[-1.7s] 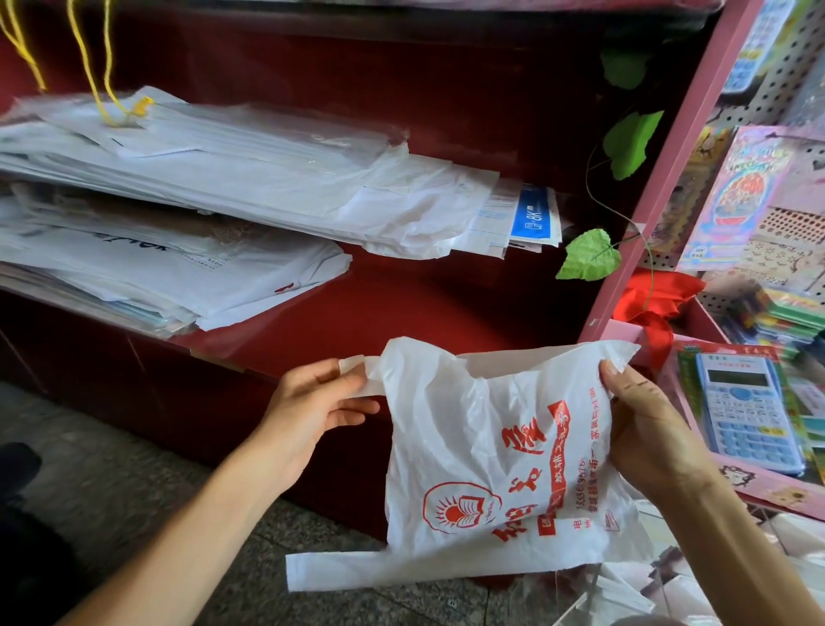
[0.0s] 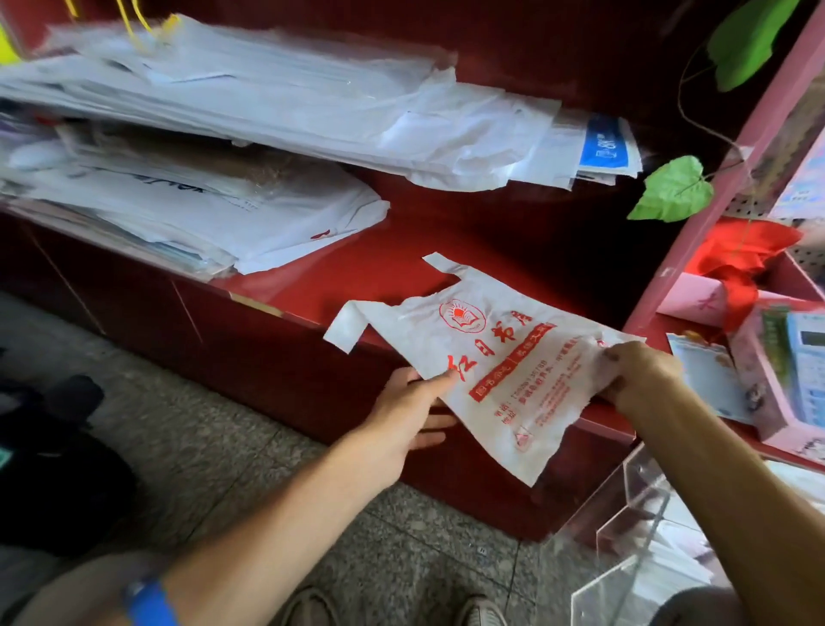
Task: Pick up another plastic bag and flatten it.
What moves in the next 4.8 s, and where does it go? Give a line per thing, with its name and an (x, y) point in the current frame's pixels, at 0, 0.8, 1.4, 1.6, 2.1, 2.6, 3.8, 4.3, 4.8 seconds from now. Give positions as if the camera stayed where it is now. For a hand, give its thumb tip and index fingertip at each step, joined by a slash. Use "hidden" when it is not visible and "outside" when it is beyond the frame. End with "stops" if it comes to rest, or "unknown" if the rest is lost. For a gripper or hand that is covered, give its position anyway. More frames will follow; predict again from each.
white plastic bag with red print: (503, 368) (484, 349) (501, 317) (509, 316) (506, 328) (508, 317) (509, 322) (516, 311) (510, 327)
left hand: (460, 370)/(446, 372) (434, 305)/(428, 288) (455, 306)/(457, 303) (493, 360)/(480, 329) (410, 357)/(435, 339) (421, 325)/(408, 343) (429, 328)/(413, 349) (490, 340)/(498, 319) (472, 366)/(458, 308)
right hand: (601, 351)/(605, 345) (508, 385)/(498, 364) (495, 345)/(503, 321) (485, 352)/(492, 324) (536, 393)/(528, 354) (585, 349)/(593, 375) (583, 337)/(600, 352) (507, 332)/(509, 309) (528, 361)/(567, 326)

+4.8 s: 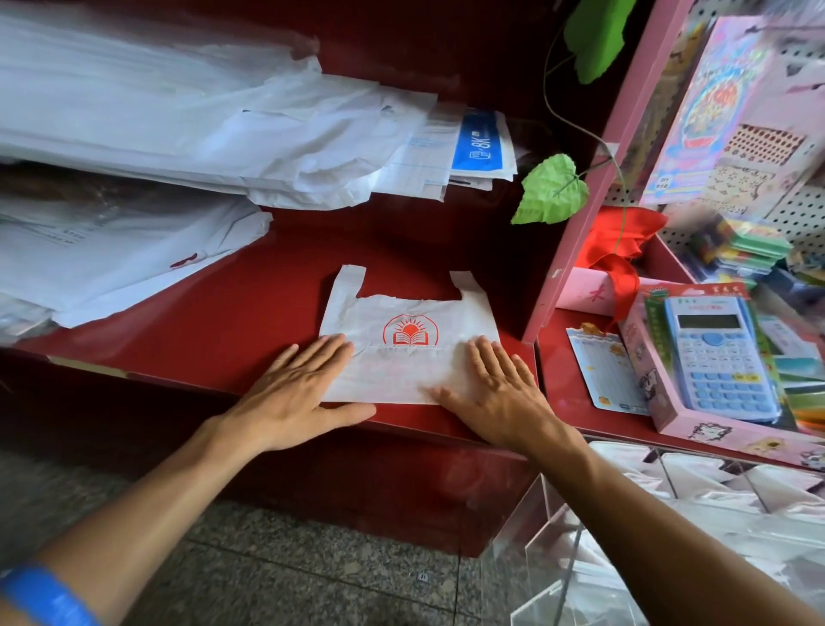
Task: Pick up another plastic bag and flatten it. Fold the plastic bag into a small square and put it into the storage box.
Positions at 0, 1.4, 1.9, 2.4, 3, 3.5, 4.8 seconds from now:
white plastic bag with red print: (410, 351) (399, 350) (404, 360) (403, 370) (401, 371) (395, 389) (398, 377)
left hand: (367, 410)/(352, 335) (306, 373)/(296, 389) (323, 367)/(303, 362) (302, 379)/(309, 384) (366, 386)/(355, 333) (309, 422)/(329, 361) (311, 387)/(312, 382)
right hand: (433, 388)/(472, 338) (485, 373)/(492, 379) (499, 381)/(504, 367) (500, 370)/(489, 362) (435, 371)/(467, 332) (447, 448)/(457, 355) (492, 385)/(483, 374)

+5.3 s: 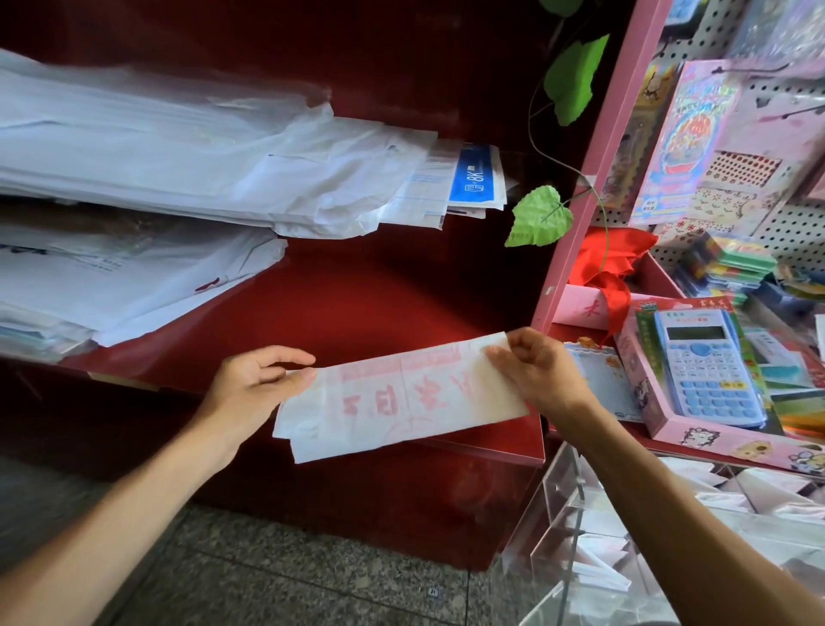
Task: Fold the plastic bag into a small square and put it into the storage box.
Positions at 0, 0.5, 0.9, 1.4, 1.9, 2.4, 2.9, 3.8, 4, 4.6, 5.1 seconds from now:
white plastic bag with red print: (402, 398) (400, 369) (401, 369) (404, 370) (410, 371) (411, 373) (415, 380) (417, 393) (405, 399) (412, 392) (411, 395)
left hand: (310, 375)/(312, 368) (370, 394)/(361, 415) (370, 448)/(388, 406) (387, 408)/(388, 417) (394, 385)/(369, 409) (402, 433)/(397, 393) (387, 400)/(391, 386) (409, 448)/(440, 422) (409, 458)/(458, 414) (407, 443)/(437, 418) (429, 436)/(444, 417)
right hand: (490, 349)/(496, 349) (422, 407)/(415, 376) (417, 445)/(413, 403) (425, 403)/(441, 414) (431, 392)/(449, 398) (417, 436)/(421, 382) (442, 394)/(455, 416) (415, 372)/(413, 348) (392, 377)/(387, 364) (426, 381)/(429, 372) (417, 388)/(410, 372)

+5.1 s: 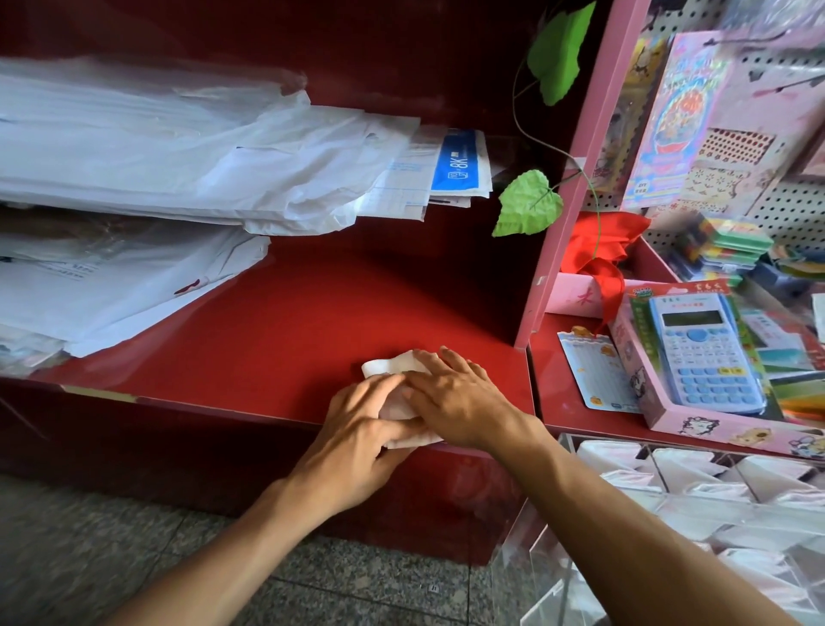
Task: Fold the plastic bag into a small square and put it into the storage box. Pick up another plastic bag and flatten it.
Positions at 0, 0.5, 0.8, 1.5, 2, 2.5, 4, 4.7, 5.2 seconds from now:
white plastic bag with red print: (401, 395) (419, 394) (421, 390) (421, 388) (421, 390) (420, 401) outside outside outside
left hand: (420, 438)/(436, 417) (423, 437)/(437, 411) (422, 435)/(438, 413) (396, 395)/(401, 390) (404, 384)/(396, 371) (422, 410)/(421, 366) (628, 490)/(586, 417) (669, 427)/(606, 379) (662, 425)/(607, 380)
right hand: (407, 387)/(399, 371) (432, 384)/(443, 380) (416, 433)/(414, 371) (440, 405)/(450, 406) (447, 389)/(454, 368) (412, 445)/(424, 369) outside outside outside

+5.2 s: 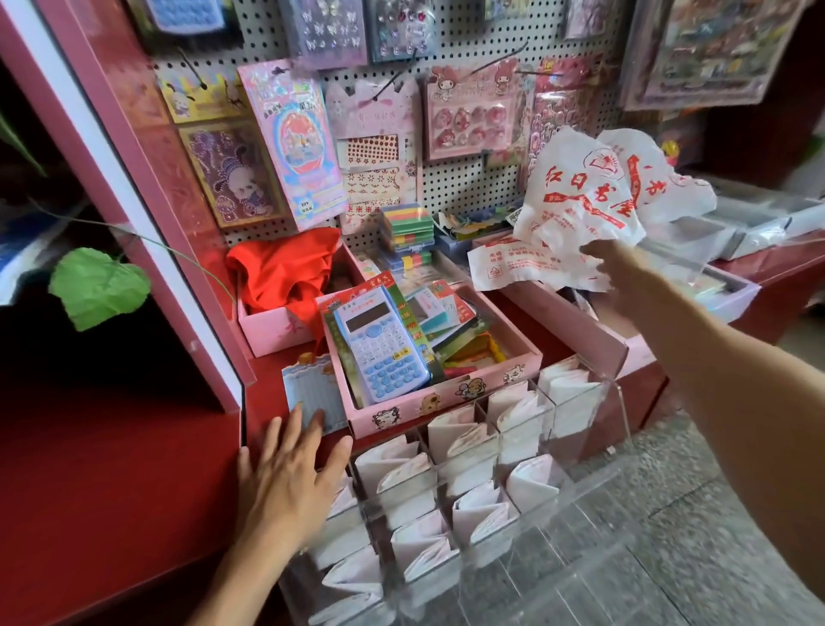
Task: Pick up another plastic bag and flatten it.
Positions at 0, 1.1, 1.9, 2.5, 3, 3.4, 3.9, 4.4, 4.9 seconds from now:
white plastic bag with red print: (580, 204) (436, 253) outside outside outside outside outside outside outside
left hand: (346, 438)/(319, 405) (343, 438)/(298, 391) outside outside outside outside outside outside outside
right hand: (574, 250)/(586, 252) (391, 319)/(380, 322) outside outside outside outside outside outside outside

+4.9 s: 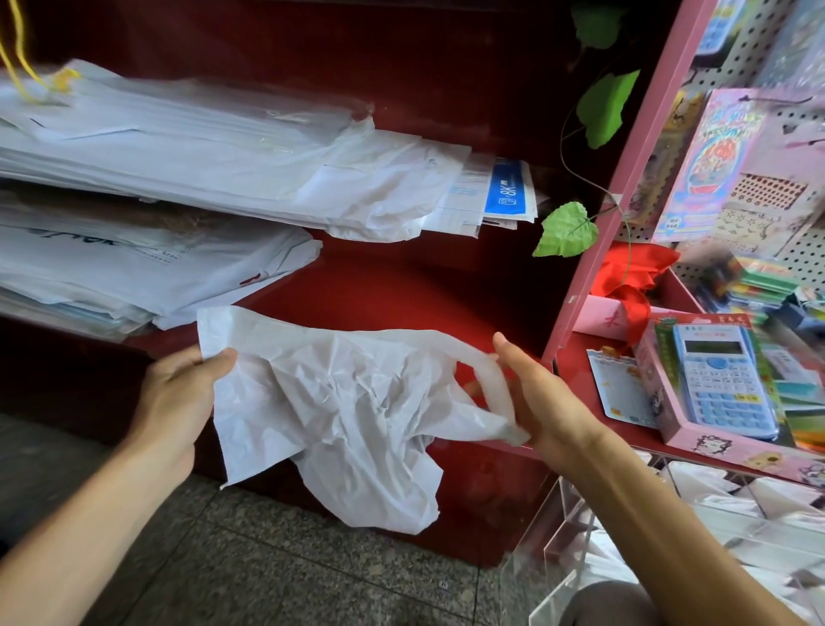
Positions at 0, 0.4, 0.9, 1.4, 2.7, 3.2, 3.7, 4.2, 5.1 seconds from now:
white plastic bag with red print: (348, 407) (336, 407) (318, 401) (327, 400) (357, 489) (463, 415) (477, 402) (497, 402) (499, 434)
left hand: (237, 353)/(243, 356) (223, 354)/(225, 347) (201, 347)/(206, 350) (192, 319)/(211, 335) (351, 370)/(354, 368) (316, 446)/(336, 376) (376, 423)/(355, 344) (411, 408)/(406, 363) (326, 384)/(324, 387)
right hand: (487, 343)/(461, 378) (463, 369)/(441, 385) (469, 371)/(471, 384) (526, 370)/(526, 384) (402, 378)/(409, 395) (559, 334)/(557, 349) (576, 354)/(560, 362) (624, 369)/(586, 353) (627, 363)/(607, 365)

